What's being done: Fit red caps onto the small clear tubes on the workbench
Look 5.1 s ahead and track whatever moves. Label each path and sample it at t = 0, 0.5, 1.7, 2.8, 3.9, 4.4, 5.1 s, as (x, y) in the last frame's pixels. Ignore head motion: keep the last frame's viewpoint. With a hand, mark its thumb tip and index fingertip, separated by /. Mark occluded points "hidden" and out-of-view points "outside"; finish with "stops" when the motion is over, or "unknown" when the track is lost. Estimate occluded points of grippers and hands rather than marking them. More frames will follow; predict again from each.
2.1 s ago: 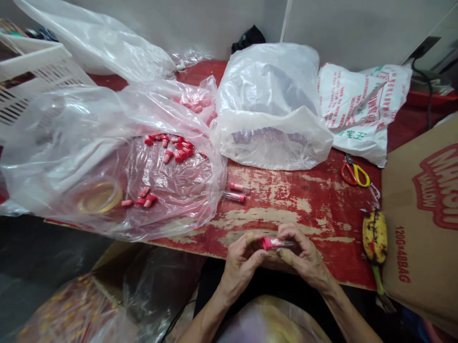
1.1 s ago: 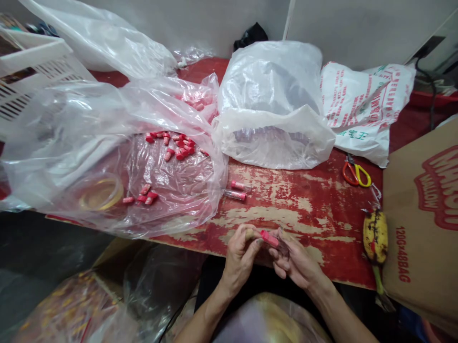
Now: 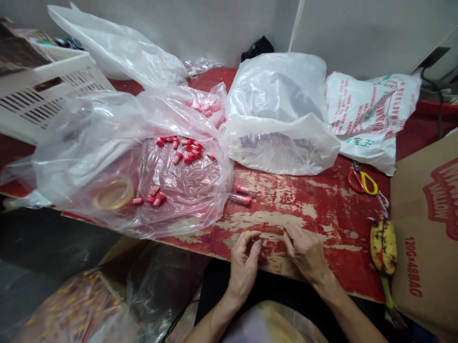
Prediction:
clear tube with red cap: hidden hidden (286, 245) hidden (300, 251) hidden hidden
left hand: (259, 240)/(260, 234) (257, 238)/(256, 231) (268, 248)/(268, 240) (261, 244)/(259, 236) (266, 242)/(262, 236) (266, 237)/(265, 232) (268, 237)/(265, 233)

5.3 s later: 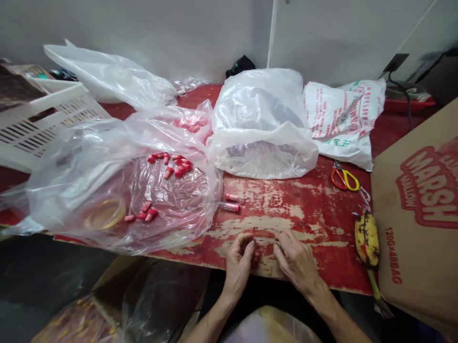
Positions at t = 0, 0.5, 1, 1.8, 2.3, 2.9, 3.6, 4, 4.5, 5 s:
clear tube with red cap: hidden hidden hidden (271, 242) (262, 246) (262, 235) (264, 233) (261, 231) (260, 223) (260, 220)
left hand: (255, 241)/(253, 238) (257, 241)/(253, 237) (256, 240)/(252, 237) (264, 252)/(262, 243) (261, 251)/(256, 235) (244, 243)/(243, 233) (217, 233)/(220, 227) (165, 183)/(172, 178) (166, 172)/(170, 171) (208, 235)/(207, 226)
right hand: (280, 244)/(276, 246) (282, 241)/(276, 240) (282, 238)/(275, 235) (272, 244)/(272, 228) (266, 241)/(270, 230) (264, 240)/(260, 229) (259, 240)/(261, 223) (257, 237)/(260, 221) (257, 227)/(257, 214) (258, 223)/(259, 213)

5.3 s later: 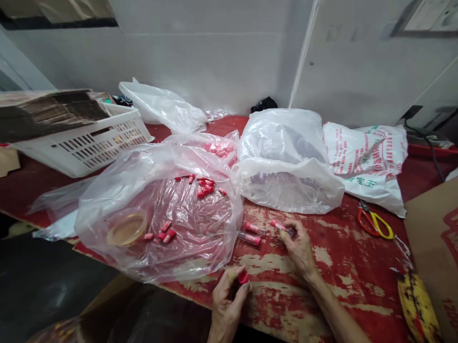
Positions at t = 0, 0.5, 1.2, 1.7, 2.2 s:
clear tube with red cap: (281, 227) (259, 221) (262, 214) stops
red cap: (243, 277) (244, 278) (244, 277) (272, 280) (289, 293)
small clear tube: hidden hidden (277, 192) (302, 287) (312, 302)
left hand: (247, 281)/(248, 269) (248, 282)/(246, 271) (248, 281)/(246, 269) (269, 283)/(262, 271) (287, 297)/(280, 280)
right hand: (281, 231)/(281, 227) (270, 214)/(265, 213) (272, 189)/(275, 186) (307, 292)/(307, 280) (305, 306)/(303, 295)

